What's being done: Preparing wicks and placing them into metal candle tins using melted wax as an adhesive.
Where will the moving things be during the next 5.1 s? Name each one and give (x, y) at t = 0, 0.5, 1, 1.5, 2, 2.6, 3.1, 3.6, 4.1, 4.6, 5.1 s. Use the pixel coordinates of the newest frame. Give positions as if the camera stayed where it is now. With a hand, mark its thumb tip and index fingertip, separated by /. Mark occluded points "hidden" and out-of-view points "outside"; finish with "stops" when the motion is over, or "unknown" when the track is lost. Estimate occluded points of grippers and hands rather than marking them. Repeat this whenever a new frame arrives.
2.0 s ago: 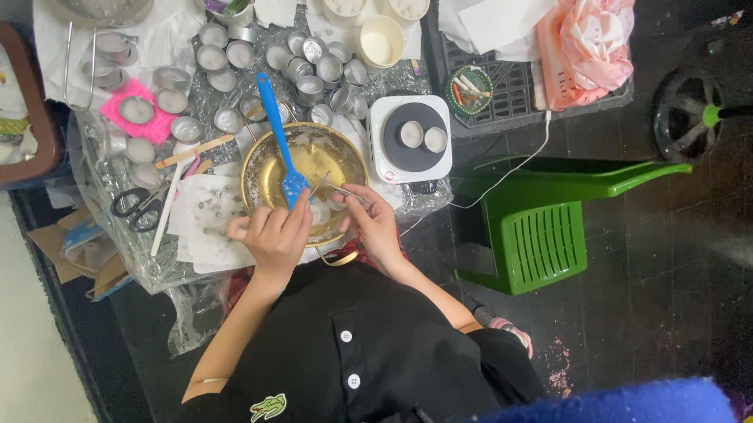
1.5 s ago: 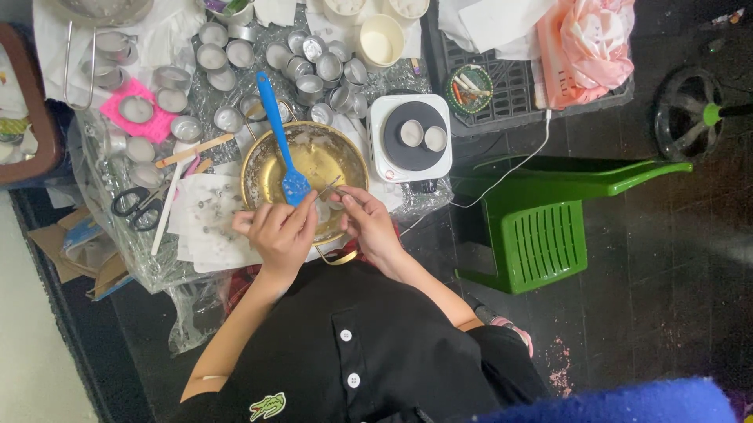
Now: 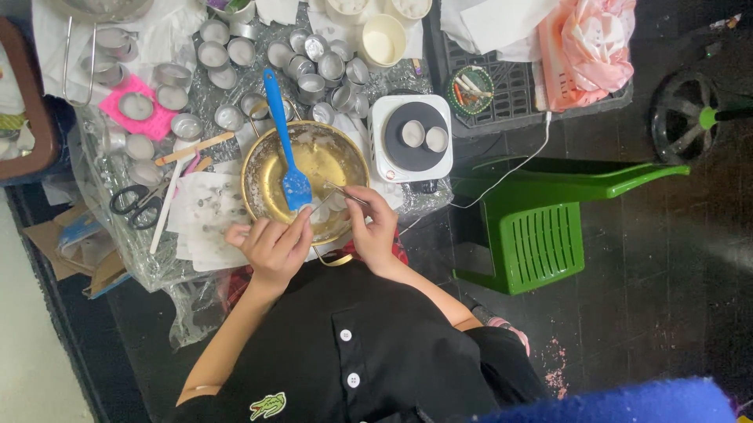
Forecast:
metal tweezers: (347, 194) (347, 194) (355, 190) (347, 188) (341, 191) (339, 193) (340, 194) (336, 192) (334, 187) (364, 176) (460, 162)
thin metal pick: (318, 204) (313, 201) (307, 192) (326, 198) (301, 188) (318, 194) (311, 201) (296, 181) (303, 195) (292, 192) (351, 152)
left hand: (303, 217)/(309, 209) (301, 215)/(305, 202) (295, 206)/(299, 196) (315, 213)/(318, 201) (292, 204)/(296, 191) (308, 212)/(312, 197) (301, 208)/(306, 201) (284, 194)/(290, 185) (291, 206)/(296, 199) (278, 203)/(284, 195) (339, 157)/(338, 155)
right hand: (349, 201)/(348, 189) (351, 199)/(347, 189) (356, 195)/(352, 183) (363, 191)/(340, 195) (357, 195)/(335, 199) (353, 194)/(332, 204) (355, 193)/(340, 213) (351, 193)/(343, 219) (341, 198)/(341, 185) (369, 194)/(374, 177) (461, 165)/(464, 159)

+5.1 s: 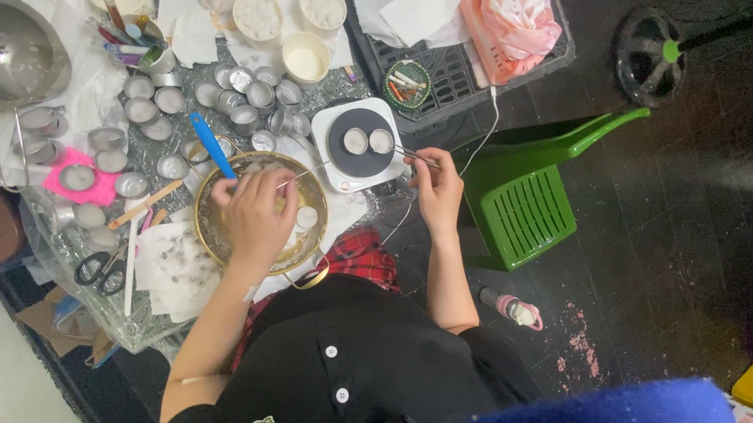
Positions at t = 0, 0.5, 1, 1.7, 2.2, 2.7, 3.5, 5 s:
thin metal pick: (302, 174) (336, 142) (342, 137) (342, 127) (366, 129) (364, 131) (367, 133) (371, 136)
left hand: (292, 181)/(290, 180) (325, 145)/(327, 141) (335, 145)/(335, 139) (333, 137)/(335, 130) (356, 138)/(359, 131) (356, 145)/(355, 143) (356, 137)/(355, 139) (365, 149)/(363, 143)

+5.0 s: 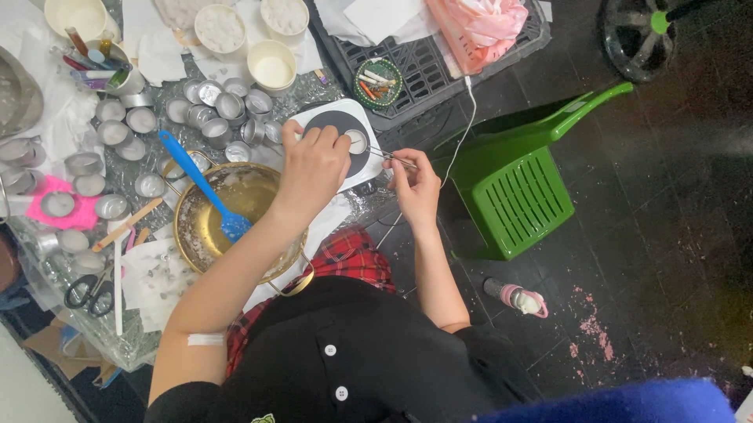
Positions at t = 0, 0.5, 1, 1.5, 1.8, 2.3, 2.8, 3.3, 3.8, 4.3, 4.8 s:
thin metal pick: (352, 142) (315, 148) (323, 137) (319, 140) (323, 146) (323, 149) (323, 139) (345, 140) (348, 144) (351, 149) (356, 145)
left hand: (347, 155)/(344, 150) (303, 157)/(303, 158) (315, 145)/(312, 146) (312, 147)/(308, 150) (319, 155)/(313, 156) (318, 158)/(312, 159) (317, 148)/(312, 149) (338, 151)/(336, 149) (340, 152)/(338, 151) (345, 155)/(341, 154) (348, 155)/(346, 154)

